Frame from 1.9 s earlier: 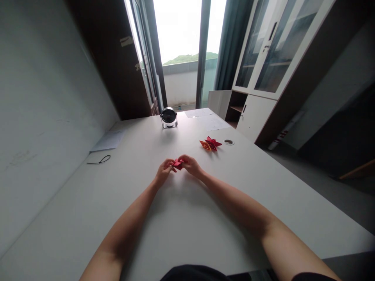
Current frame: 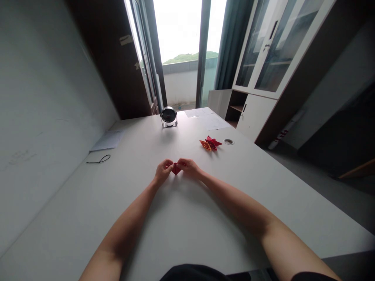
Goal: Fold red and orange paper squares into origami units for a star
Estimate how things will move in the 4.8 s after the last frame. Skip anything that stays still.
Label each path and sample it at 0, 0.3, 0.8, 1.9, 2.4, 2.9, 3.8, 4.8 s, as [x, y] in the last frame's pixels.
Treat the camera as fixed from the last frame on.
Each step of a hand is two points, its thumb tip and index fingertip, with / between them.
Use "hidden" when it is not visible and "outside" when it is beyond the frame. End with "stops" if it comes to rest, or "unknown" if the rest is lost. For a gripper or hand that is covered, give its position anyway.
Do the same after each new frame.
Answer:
left hand: [174, 165]/[174, 166] [173, 165]/[173, 165] [168, 161]/[168, 162] [166, 160]/[165, 160] [166, 160]/[165, 160] [167, 162]/[167, 161] [172, 165]/[175, 164] [175, 166]/[175, 167]
right hand: [177, 165]/[178, 167] [178, 165]/[179, 167] [182, 160]/[182, 161] [181, 164]/[177, 159] [181, 164]/[179, 164] [181, 164]/[178, 162] [181, 162]/[179, 163] [179, 166]/[180, 168]

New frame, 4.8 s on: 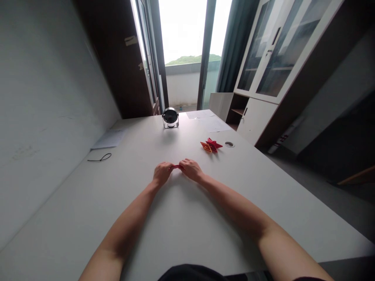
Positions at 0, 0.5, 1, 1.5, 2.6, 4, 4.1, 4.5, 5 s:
red origami paper: [177, 166] [177, 164] [203, 148] stops
left hand: [175, 167]/[176, 168] [170, 165]/[171, 166] stops
right hand: [179, 167]/[181, 168] [185, 163]/[186, 165] [209, 150]/[208, 149] [183, 166]/[181, 160] [178, 175]/[176, 163] [179, 174]/[177, 164] stops

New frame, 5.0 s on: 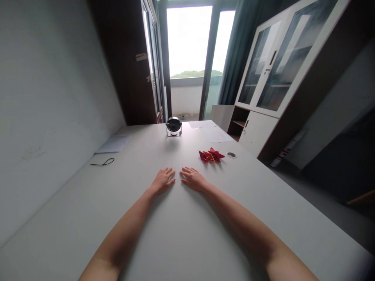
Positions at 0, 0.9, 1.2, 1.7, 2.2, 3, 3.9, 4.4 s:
red origami paper: [204, 157] [204, 157] [204, 157] [204, 157] [204, 157] [203, 156] [174, 169] [175, 173]
left hand: [175, 180]/[176, 172] [175, 180]/[176, 172] [175, 180]/[176, 172] [174, 180]/[176, 172] [174, 180]/[176, 172] [174, 180]/[176, 173] [169, 172]/[170, 169] [170, 172]/[170, 174]

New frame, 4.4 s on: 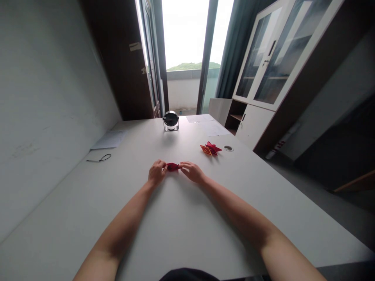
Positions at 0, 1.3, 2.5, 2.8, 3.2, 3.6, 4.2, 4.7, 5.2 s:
red origami paper: [172, 167] [171, 166] [183, 170] [181, 167] [180, 166] [173, 168] [173, 168] [176, 165] [176, 166]
left hand: [167, 166]/[168, 168] [159, 159]/[160, 163] [182, 174]/[182, 169] [177, 173]/[178, 165] [175, 168]/[175, 166] [171, 167]/[169, 166] [175, 169]/[171, 169] [177, 168]/[172, 168] [175, 165]/[173, 166]
right hand: [182, 169]/[177, 167] [185, 164]/[184, 166] [190, 163]/[189, 164] [190, 161]/[189, 162] [186, 162]/[186, 158] [178, 171]/[177, 166] [178, 172]/[180, 173] [183, 168]/[184, 168] [182, 164]/[181, 162]

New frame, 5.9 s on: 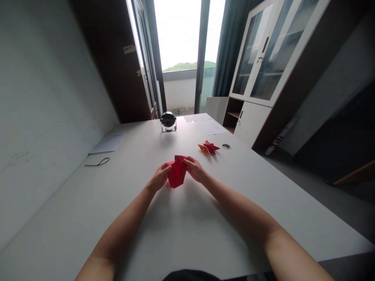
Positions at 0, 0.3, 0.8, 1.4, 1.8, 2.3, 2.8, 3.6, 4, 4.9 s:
red origami paper: [176, 172] [176, 170] [177, 178] [174, 179] [171, 180] [173, 177] [173, 174] [175, 167] [179, 168] [176, 166]
left hand: [171, 166]/[175, 164] [169, 164]/[174, 164] [175, 168]/[175, 170] [175, 169]/[173, 172] [173, 169]/[171, 172] [170, 168]/[169, 170] [170, 164]/[168, 168] [165, 161]/[163, 166] [168, 163]/[167, 167] unknown
right hand: [185, 160]/[185, 161] [186, 159]/[185, 161] [185, 159]/[186, 164] [183, 166]/[183, 169] [183, 173]/[180, 173] [186, 162]/[186, 161] [183, 162]/[183, 157] [186, 158]/[187, 159] [193, 153]/[196, 155] [187, 158]/[188, 159]

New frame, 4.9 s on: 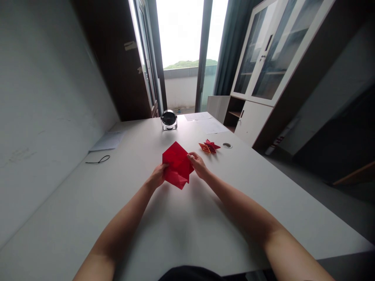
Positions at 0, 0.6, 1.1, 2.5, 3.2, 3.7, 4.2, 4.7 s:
red origami paper: [177, 165] [176, 167] [173, 165] [140, 159] stops
orange origami paper: [204, 148] [204, 148] [204, 148] [202, 151] [175, 167] [175, 168] [174, 169] [173, 157]
right hand: [188, 156]/[188, 158] [188, 158]/[189, 159] [188, 159]/[187, 160] [208, 153]/[205, 153] [182, 166]/[181, 168] [182, 167]/[181, 169] [184, 165]/[183, 167] [191, 159]/[188, 160]

